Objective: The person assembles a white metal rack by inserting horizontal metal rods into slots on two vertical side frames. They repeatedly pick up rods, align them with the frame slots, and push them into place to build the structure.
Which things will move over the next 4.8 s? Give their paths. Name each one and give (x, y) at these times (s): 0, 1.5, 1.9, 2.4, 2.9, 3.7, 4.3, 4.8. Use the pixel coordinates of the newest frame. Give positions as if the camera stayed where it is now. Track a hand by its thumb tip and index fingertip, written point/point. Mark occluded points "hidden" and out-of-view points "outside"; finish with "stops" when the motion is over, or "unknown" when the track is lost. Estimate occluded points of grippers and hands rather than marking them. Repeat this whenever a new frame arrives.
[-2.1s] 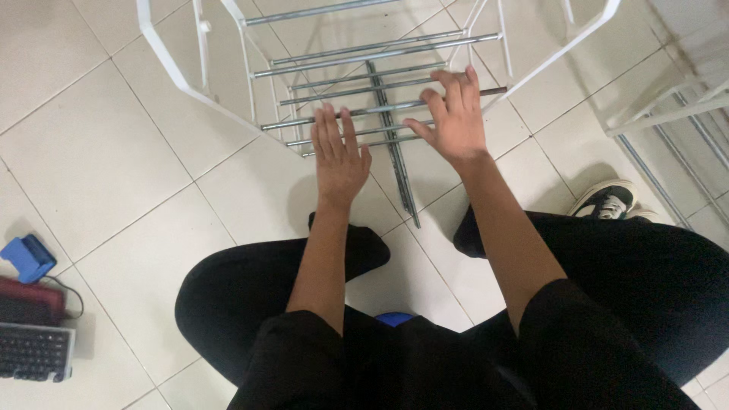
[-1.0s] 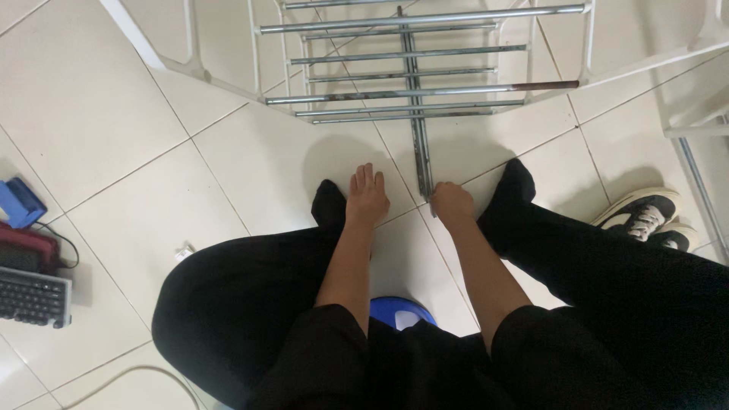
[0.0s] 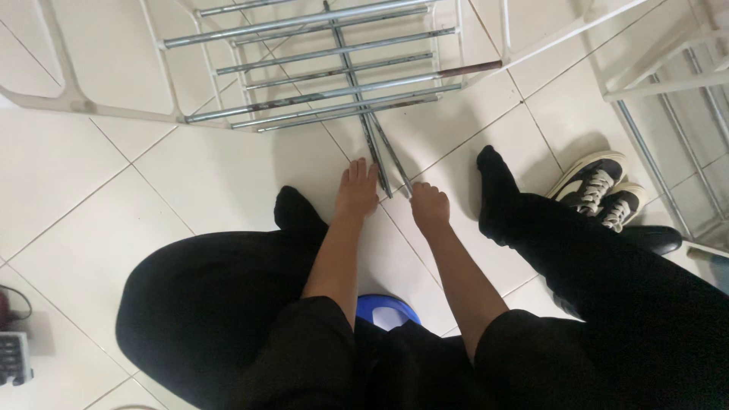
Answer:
white rack with metal rods: (336, 63) (336, 63) (341, 42) (314, 55) (346, 67) (394, 61) (407, 58) (420, 62)
metal rod with worn patches: (378, 128) (481, 37) (392, 9) (408, 52) (420, 77) (466, 81) (501, 63) (477, 86)
left hand: (373, 195)/(372, 163) (222, 115)/(204, 120) (136, 105)/(100, 98) (120, 106)/(110, 110) (139, 95)/(129, 106) (219, 93)/(185, 77) (241, 95)/(216, 90) (243, 104)/(218, 80)
right hand: (411, 201)/(419, 193) (492, 51)/(529, 30) (426, 34)/(448, 24) (439, 80)/(454, 69) (445, 106)/(451, 96) (466, 92)/(505, 100) (343, 80)/(348, 64) (334, 76)/(339, 65)

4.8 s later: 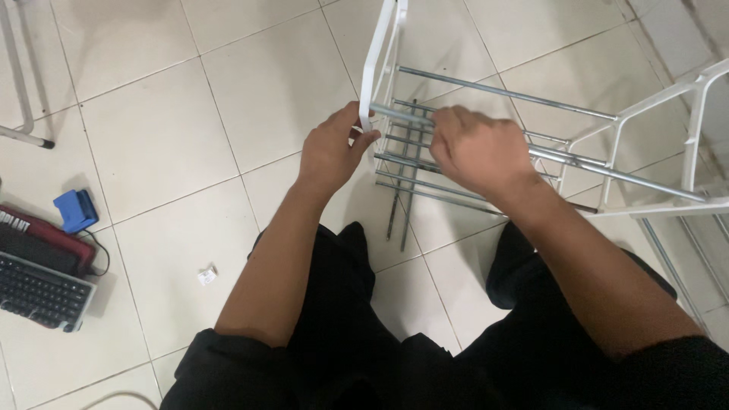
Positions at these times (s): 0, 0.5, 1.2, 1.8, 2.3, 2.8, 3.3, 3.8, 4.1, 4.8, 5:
white rack with metal rods: (501, 131) (502, 136) (492, 136) (487, 137) (484, 137) (489, 134) (486, 135) (491, 136) (485, 137) (477, 136) (478, 135)
metal rod with worn patches: (535, 151) (535, 127) (534, 149) (520, 157) (507, 162) (526, 156) (518, 162) (523, 165) (515, 168) (502, 165) (506, 160)
left hand: (377, 134)/(367, 117) (381, 132)/(368, 120) (372, 132)/(362, 128) (367, 133)/(355, 135) (367, 133)/(355, 138) (371, 135)/(359, 138) (379, 138)/(363, 138) (373, 139)/(355, 136) (373, 147)/(347, 148) (370, 144)/(347, 138) (363, 140)/(349, 141)
right hand: (444, 128)/(448, 123) (433, 130)/(456, 121) (416, 141)/(412, 122) (398, 138)/(405, 133) (394, 132)/(400, 150) (401, 142)/(414, 130) (401, 135)/(415, 150) (419, 153)/(434, 137) (406, 151)/(423, 143) (399, 138)/(420, 159) (404, 142)/(422, 151)

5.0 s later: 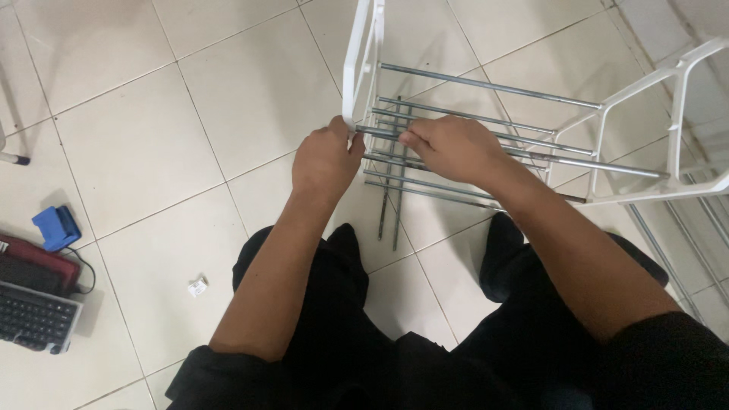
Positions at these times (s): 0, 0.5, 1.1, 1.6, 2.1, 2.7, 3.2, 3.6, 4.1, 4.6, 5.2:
white rack with metal rods: (478, 128) (492, 132) (506, 132) (508, 139) (525, 151) (498, 141) (508, 138) (502, 138) (512, 139) (503, 129) (515, 126)
metal rod with worn patches: (507, 151) (515, 169) (527, 163) (527, 164) (534, 168) (500, 166) (505, 163) (492, 160) (498, 160) (497, 152) (514, 144)
left hand: (360, 136)/(345, 137) (358, 133)/(346, 135) (362, 136)/(350, 135) (361, 134)/(352, 131) (429, 149)/(403, 167) (670, 219)/(669, 208) (664, 206)/(663, 207) (643, 198)/(644, 197) (645, 203)/(646, 200) (652, 210)/(695, 177) (510, 160)/(496, 133)
right hand: (402, 137)/(420, 145) (442, 158)/(459, 144) (450, 142)/(462, 163) (458, 159)/(474, 142) (701, 217)/(704, 215) (689, 207)/(693, 199) (694, 210)/(703, 203) (677, 204)/(696, 205) (675, 209)/(697, 201) (653, 184)/(643, 193) (668, 178)/(727, 175)

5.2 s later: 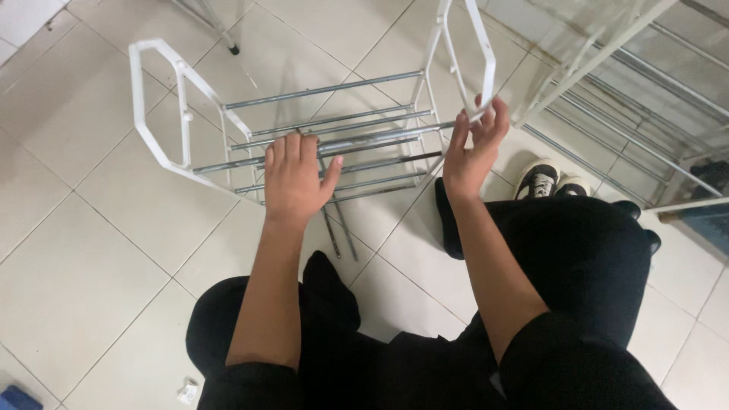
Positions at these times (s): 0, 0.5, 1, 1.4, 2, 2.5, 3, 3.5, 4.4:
white rack with metal rods: (325, 131) (319, 132) (317, 133) (315, 136) (316, 136) (318, 145) (328, 142) (329, 142) (320, 133)
metal rod with worn patches: (333, 146) (314, 152) (315, 149) (314, 153) (306, 157) (307, 168) (316, 161) (324, 160) (308, 148)
left hand: (338, 160)/(315, 143) (341, 153)/(319, 150) (340, 153)/(319, 154) (340, 152)/(318, 155) (306, 162)/(243, 155) (234, 163)/(169, 166) (254, 168)/(175, 169) (257, 166)/(177, 169) (251, 161)/(173, 169)
right hand: (458, 121)/(492, 101) (405, 140)/(437, 133) (403, 140)/(437, 129) (403, 138)/(429, 131) (414, 149)/(453, 145) (431, 135)/(455, 129) (447, 135)/(466, 132) (449, 136)/(467, 129) (418, 142)/(436, 129)

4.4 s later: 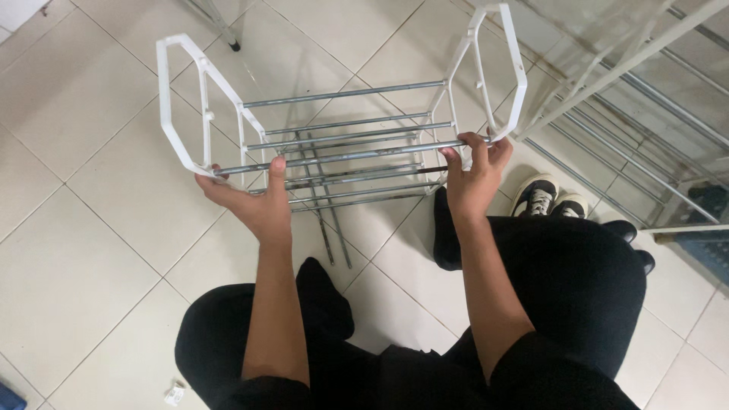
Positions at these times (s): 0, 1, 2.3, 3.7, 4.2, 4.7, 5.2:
white rack with metal rods: (347, 137) (340, 146) (323, 144) (323, 144) (323, 144) (333, 126) (335, 126)
metal rod with worn patches: (353, 156) (329, 154) (300, 151) stops
plain metal rod: (329, 202) (329, 202) (329, 202) (395, 230) (439, 152) (399, 102) (358, 117)
left hand: (278, 163)/(199, 168) (268, 169)/(204, 150) (305, 251)/(279, 223) (322, 258)/(322, 224) (303, 192)/(287, 189) (246, 138)/(219, 110) (231, 120)/(179, 85)
right hand: (444, 149)/(464, 137) (450, 147)/(469, 113) (349, 260)/(340, 245) (418, 235)/(416, 233) (430, 168)/(455, 138) (352, 116)/(382, 113) (336, 124)/(362, 122)

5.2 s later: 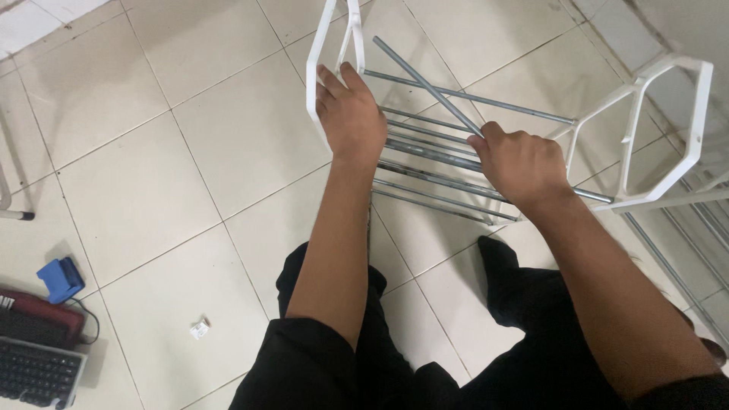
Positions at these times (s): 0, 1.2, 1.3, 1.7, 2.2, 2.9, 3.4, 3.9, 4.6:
white rack with metal rods: (467, 142) (483, 164) (485, 164) (485, 176) (477, 175) (475, 174) (471, 175) stops
plain metal rod: (484, 137) (515, 168) (512, 173) (497, 203) (527, 180) (504, 192) (496, 162) (498, 184) (496, 183)
left hand: (367, 107)/(338, 62) (353, 126)/(344, 106) (349, 132)/(339, 110) (329, 128)/(333, 111) (336, 130)/(334, 109) (341, 122)/(331, 95) (331, 133)/(330, 111) (339, 124)/(331, 114) (338, 126)/(329, 128)
right hand: (471, 142)/(496, 147) (484, 167)/(491, 154) (482, 171)/(488, 163) (474, 202)/(462, 167) (493, 172)/(480, 149) (395, 139)/(395, 115) (400, 133)/(371, 99) (398, 154)/(364, 115) (373, 139)/(380, 121)

